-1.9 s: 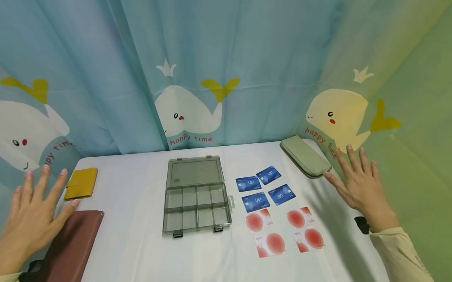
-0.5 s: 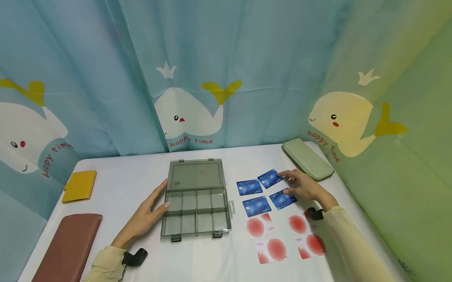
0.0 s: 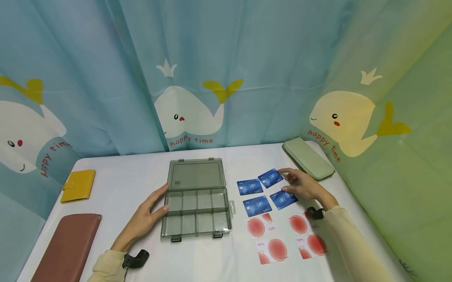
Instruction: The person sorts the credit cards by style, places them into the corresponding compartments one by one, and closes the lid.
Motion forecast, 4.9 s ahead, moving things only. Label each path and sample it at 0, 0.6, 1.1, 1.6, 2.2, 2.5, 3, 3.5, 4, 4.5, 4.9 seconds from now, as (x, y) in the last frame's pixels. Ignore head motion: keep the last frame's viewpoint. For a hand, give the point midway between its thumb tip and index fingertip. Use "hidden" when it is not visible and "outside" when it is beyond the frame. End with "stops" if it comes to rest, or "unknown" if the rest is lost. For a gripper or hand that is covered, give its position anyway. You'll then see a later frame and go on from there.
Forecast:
blue VIP card: (270, 178) (270, 178) (271, 178) (274, 178) (272, 170) (264, 168) (242, 171) (223, 178) (204, 184) (191, 193) (188, 198)
left hand: (178, 196) (177, 198) (177, 202) (177, 203) (177, 204) (177, 205) (176, 207) (175, 210) stops
right hand: (289, 181) (285, 175) (288, 177) (288, 176) (287, 169) (278, 167) (258, 172) (239, 177) (220, 183) (206, 192) (203, 196)

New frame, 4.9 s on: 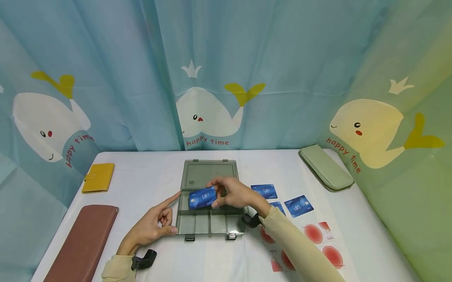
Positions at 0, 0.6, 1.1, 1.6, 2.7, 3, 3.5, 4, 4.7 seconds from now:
blue VIP card: (203, 198) (200, 199) (197, 200) stops
right hand: (218, 197) (213, 199) (210, 202) (209, 203) (256, 183) (273, 183) (284, 186) (282, 190) (281, 192)

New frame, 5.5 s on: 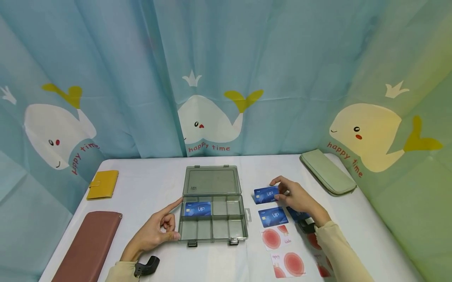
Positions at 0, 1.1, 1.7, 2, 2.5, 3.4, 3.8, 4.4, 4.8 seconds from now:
blue VIP card: (267, 194) (246, 187) (229, 196) (226, 200) (227, 205) stops
right hand: (283, 191) (262, 187) (247, 195) (241, 199) (242, 204) (241, 208) (241, 209) (258, 207) (285, 221)

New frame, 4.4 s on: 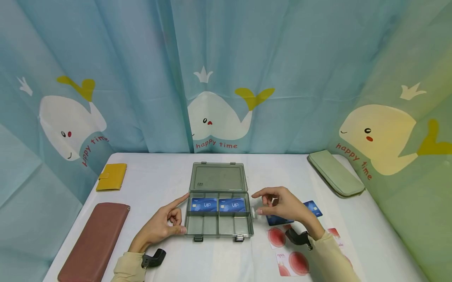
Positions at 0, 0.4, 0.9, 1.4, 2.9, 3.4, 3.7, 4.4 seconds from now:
red and white card: (279, 237) (279, 237) (279, 237) (279, 237) (283, 239) (285, 237) (281, 228) (266, 205)
right hand: (264, 206) (292, 221) (297, 234) (295, 234) (298, 239) (302, 231) (298, 222) (286, 208)

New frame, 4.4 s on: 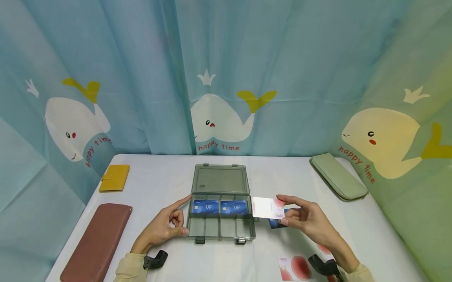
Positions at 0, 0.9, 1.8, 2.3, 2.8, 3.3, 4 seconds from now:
red and white card: (268, 208) (224, 214) (208, 224) (206, 225) stops
right hand: (288, 210) (243, 211) (224, 222) (220, 225) (220, 227) (220, 228) (265, 218)

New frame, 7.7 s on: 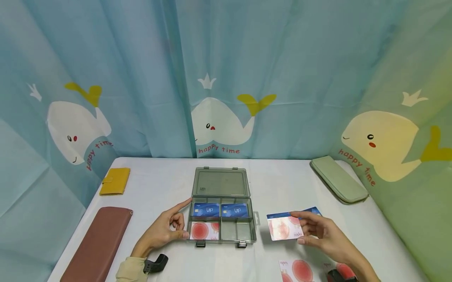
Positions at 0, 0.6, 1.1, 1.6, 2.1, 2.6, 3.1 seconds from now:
red and white card: (285, 228) (253, 230) (243, 232) (240, 229) (237, 230) stops
right hand: (304, 227) (270, 230) (260, 233) (255, 230) (252, 230) (252, 231) (283, 214)

